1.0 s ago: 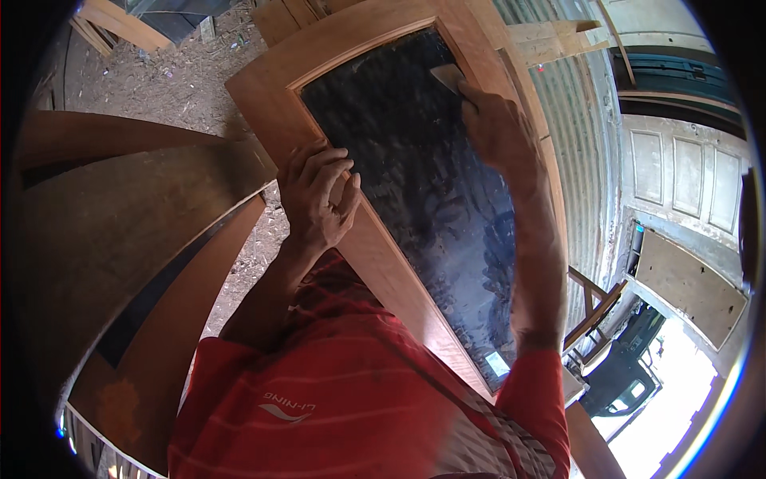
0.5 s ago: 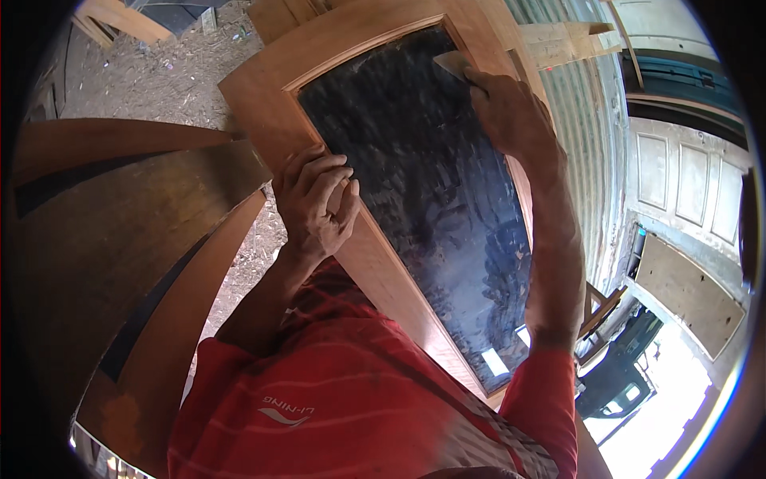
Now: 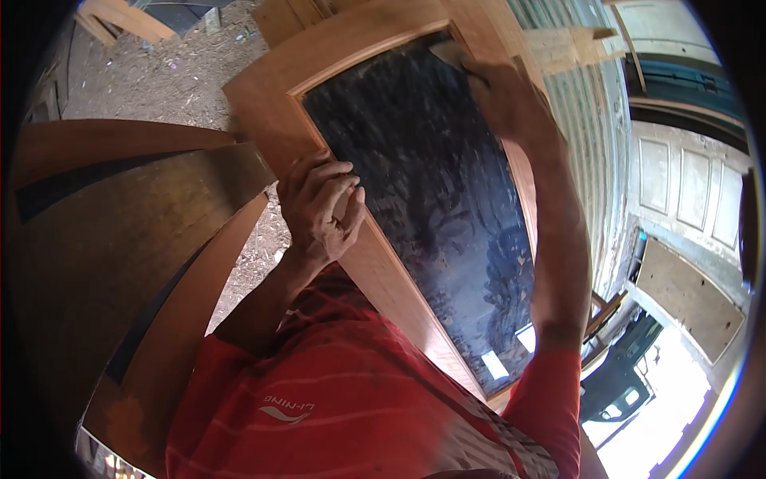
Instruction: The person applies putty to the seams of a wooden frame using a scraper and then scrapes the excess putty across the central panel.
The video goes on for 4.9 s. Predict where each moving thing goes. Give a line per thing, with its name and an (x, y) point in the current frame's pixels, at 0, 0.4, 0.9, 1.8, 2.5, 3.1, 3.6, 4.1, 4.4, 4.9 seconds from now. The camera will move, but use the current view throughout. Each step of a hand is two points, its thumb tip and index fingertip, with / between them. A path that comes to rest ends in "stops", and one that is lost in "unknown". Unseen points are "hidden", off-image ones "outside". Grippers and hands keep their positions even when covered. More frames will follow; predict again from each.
metal putty scraper: (454, 55) (446, 56) (450, 61) (451, 59) (432, 61) (419, 54) (408, 56) (410, 80) (405, 77) (384, 75)
right hand: (478, 87)/(472, 70) (463, 74)/(456, 56) (474, 87)/(469, 70) (467, 75)/(463, 59) (448, 82)/(436, 61) (445, 81)/(431, 61) (433, 84)/(421, 63) (426, 103)/(418, 81) (420, 97)/(409, 69) (405, 108)/(396, 77)

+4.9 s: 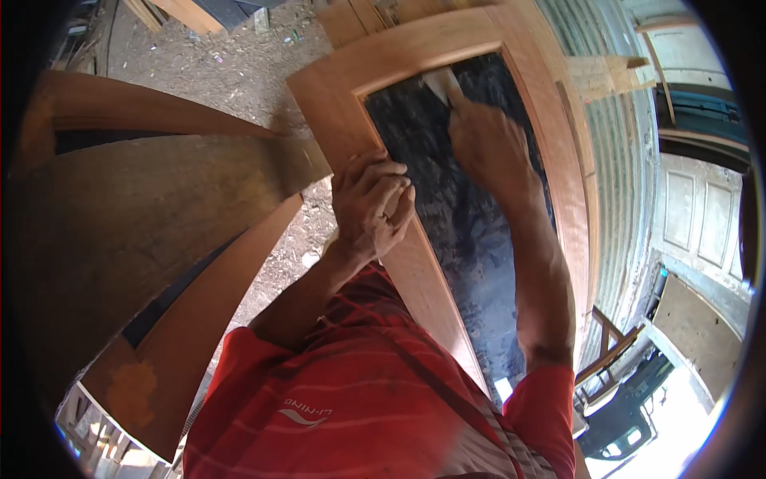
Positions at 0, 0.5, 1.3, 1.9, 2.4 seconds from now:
metal putty scraper: (443, 86) (432, 88) (400, 125) (453, 109) (458, 87)
left hand: (409, 190)/(405, 185) (408, 190)/(405, 185) (398, 194)/(391, 185) stops
right hand: (461, 120)/(453, 90) (450, 123)/(446, 90) (419, 158)/(415, 129) (471, 138)/(467, 114) (476, 120)/(469, 94)

